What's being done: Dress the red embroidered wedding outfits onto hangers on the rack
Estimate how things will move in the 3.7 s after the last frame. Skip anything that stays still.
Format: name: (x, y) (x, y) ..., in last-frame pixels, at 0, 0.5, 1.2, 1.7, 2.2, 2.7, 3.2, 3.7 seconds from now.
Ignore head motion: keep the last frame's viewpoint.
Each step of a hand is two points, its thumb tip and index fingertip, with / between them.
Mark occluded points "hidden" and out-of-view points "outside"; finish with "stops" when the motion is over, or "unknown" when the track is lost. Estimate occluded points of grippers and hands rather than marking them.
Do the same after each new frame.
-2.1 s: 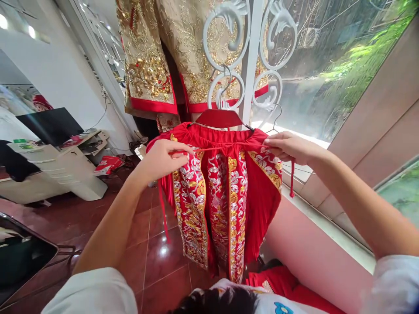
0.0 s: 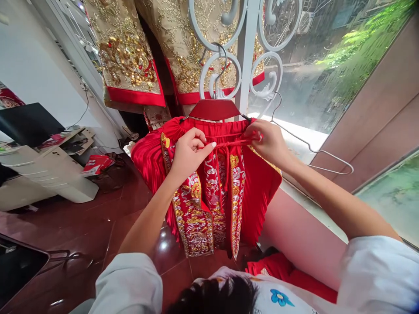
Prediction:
red embroidered pleated skirt: (213, 183) (212, 185) (212, 196) (218, 195) (220, 193) (221, 192) (220, 194) (216, 190)
left hand: (213, 145)/(203, 144) (209, 145)/(203, 146) (131, 141)/(129, 150) (160, 129)/(167, 139) (176, 122)/(177, 136) (181, 120)/(174, 138) (179, 128)/(175, 141) (175, 138)/(163, 118)
right hand: (251, 136)/(248, 138) (260, 135)/(254, 135) (226, 99)/(233, 115) (238, 107)/(239, 111) (265, 120)/(260, 124) (267, 108)/(275, 125) (257, 115)/(267, 125) (266, 126)/(260, 121)

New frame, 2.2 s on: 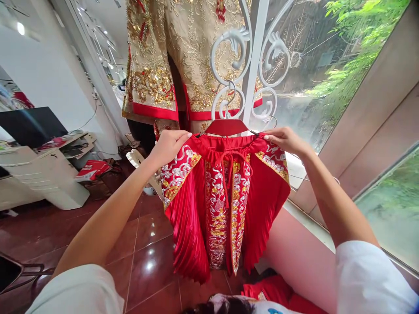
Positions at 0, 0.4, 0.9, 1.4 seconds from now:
left hand: (190, 135)/(188, 146) (194, 134)/(185, 148) (192, 140)/(185, 151) (188, 148)/(179, 131)
right hand: (264, 138)/(259, 140) (265, 129)/(272, 142) (257, 134)/(265, 142) (265, 143)/(259, 139)

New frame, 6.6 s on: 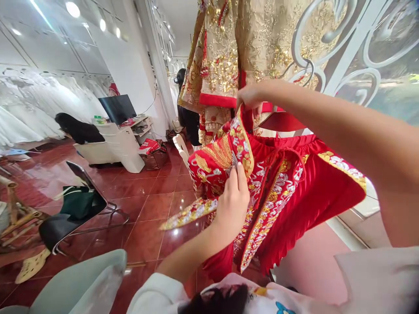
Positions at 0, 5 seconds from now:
red embroidered wedding jacket: (219, 170) (232, 167)
left hand: (238, 185)/(242, 163) (234, 131)/(228, 137)
right hand: (245, 113)/(243, 113) outside

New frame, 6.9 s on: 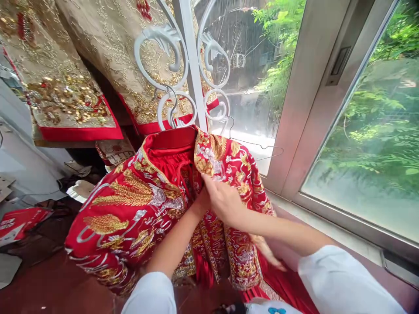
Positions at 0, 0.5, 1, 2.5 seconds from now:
red embroidered wedding jacket: (180, 209) (181, 209) (175, 222) (182, 219)
right hand: (213, 192)/(199, 176) (239, 152)/(235, 145) (253, 157)/(243, 165) (210, 152)/(213, 136)

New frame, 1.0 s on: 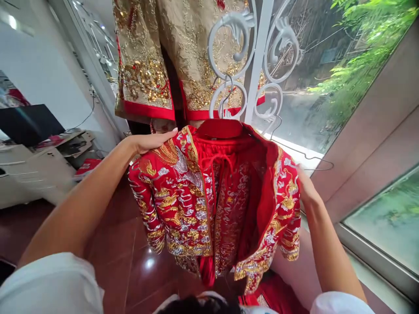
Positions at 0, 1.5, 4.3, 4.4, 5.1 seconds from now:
red embroidered wedding jacket: (200, 205) (207, 204) (209, 190) (210, 190) (213, 190)
left hand: (176, 129)/(175, 148) (194, 144)/(187, 132) (210, 205)/(206, 198) unknown
right hand: (293, 164)/(278, 171) (248, 149)/(254, 133) unknown

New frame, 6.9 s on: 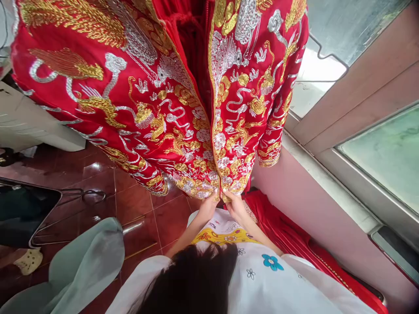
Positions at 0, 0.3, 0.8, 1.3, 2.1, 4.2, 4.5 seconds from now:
red embroidered wedding jacket: (200, 113) (201, 108) (203, 115) (205, 115) (206, 118) (190, 114) (197, 117)
left hand: (218, 190)/(216, 182) (215, 186)/(213, 177) (212, 187)/(214, 179) (209, 184)/(212, 179) unknown
right hand: (223, 191)/(226, 184) (220, 190)/(226, 181) (216, 189)/(222, 184) (214, 188)/(220, 182) (212, 185)/(216, 184) outside outside/(273, 31)

